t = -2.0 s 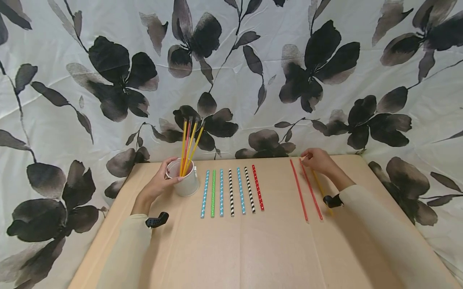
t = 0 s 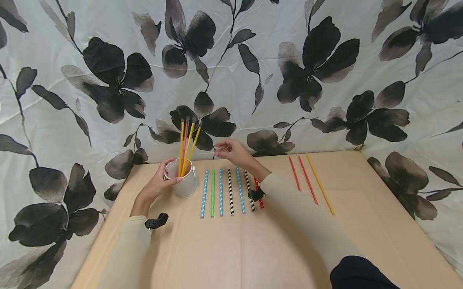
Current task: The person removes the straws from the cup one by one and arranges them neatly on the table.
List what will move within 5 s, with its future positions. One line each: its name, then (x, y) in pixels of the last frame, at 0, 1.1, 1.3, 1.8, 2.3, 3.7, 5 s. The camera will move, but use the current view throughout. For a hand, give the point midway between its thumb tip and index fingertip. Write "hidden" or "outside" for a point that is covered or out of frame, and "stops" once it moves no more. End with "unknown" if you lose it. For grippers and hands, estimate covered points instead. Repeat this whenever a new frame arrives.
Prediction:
yellow wrapped straw: (192, 150) (194, 151) (196, 150) (197, 147) (201, 144) (236, 134) (268, 142)
right hand: (213, 150) (187, 157) (188, 158) (190, 154) (194, 146) (232, 128) (265, 140)

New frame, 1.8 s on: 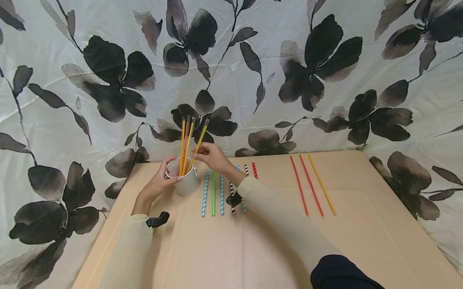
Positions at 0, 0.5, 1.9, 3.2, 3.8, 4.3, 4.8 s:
yellow wrapped straw: (198, 146) (202, 144) (238, 134) (270, 142) (293, 148) (308, 153) (316, 162)
right hand: (191, 154) (195, 145) (233, 128) (267, 140) (290, 143) (305, 148) (315, 155)

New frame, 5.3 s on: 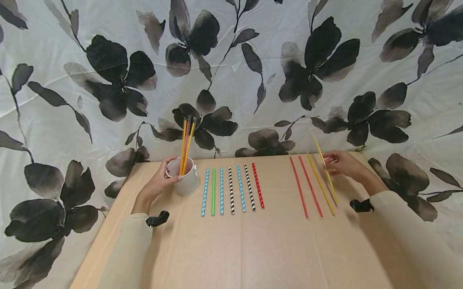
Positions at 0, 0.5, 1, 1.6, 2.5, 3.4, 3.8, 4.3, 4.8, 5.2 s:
yellow wrapped straw: (326, 169) (335, 180) (334, 181) (334, 204) stops
right hand: (323, 161) (329, 169) (328, 173) (330, 170) (299, 154) (255, 153) (239, 155) (218, 158) (202, 159) (191, 156)

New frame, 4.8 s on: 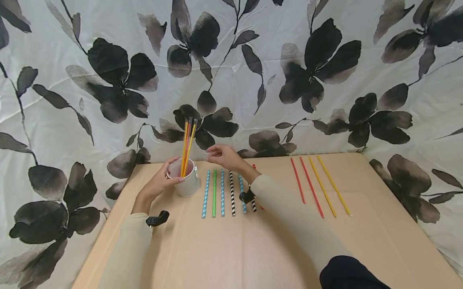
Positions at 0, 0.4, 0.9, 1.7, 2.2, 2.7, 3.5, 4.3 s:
red wrapped straw: (187, 147) (187, 147) (187, 147) (193, 148) (196, 139) (198, 128) (220, 127) (251, 136)
right hand: (205, 156) (194, 153) (188, 151) (189, 151) (193, 138) (198, 123) (219, 118) (247, 131)

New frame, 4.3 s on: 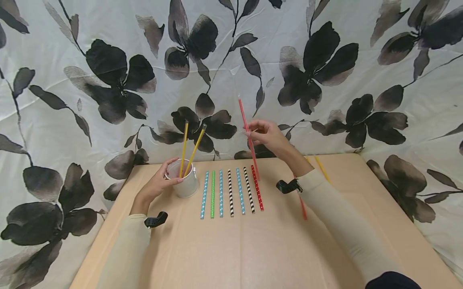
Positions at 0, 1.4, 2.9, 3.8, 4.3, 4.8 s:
red wrapped straw: (249, 137) (315, 167) (342, 185) (344, 185) (345, 176) (346, 193)
right hand: (245, 132) (309, 154) (337, 177) (339, 175) (337, 169) (324, 158)

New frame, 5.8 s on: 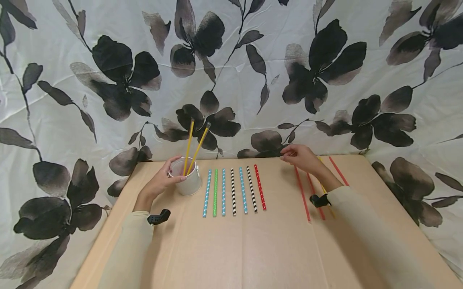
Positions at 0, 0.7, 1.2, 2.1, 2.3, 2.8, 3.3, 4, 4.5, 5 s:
yellow wrapped straw: (198, 151) (198, 151) (198, 151) (198, 151) (198, 150) (199, 152) (204, 146) (222, 135) (244, 129) (272, 141)
right hand: (281, 156) (253, 157) (232, 157) (199, 153) (194, 154) (191, 159) (198, 148) (219, 132) (239, 131) (268, 136)

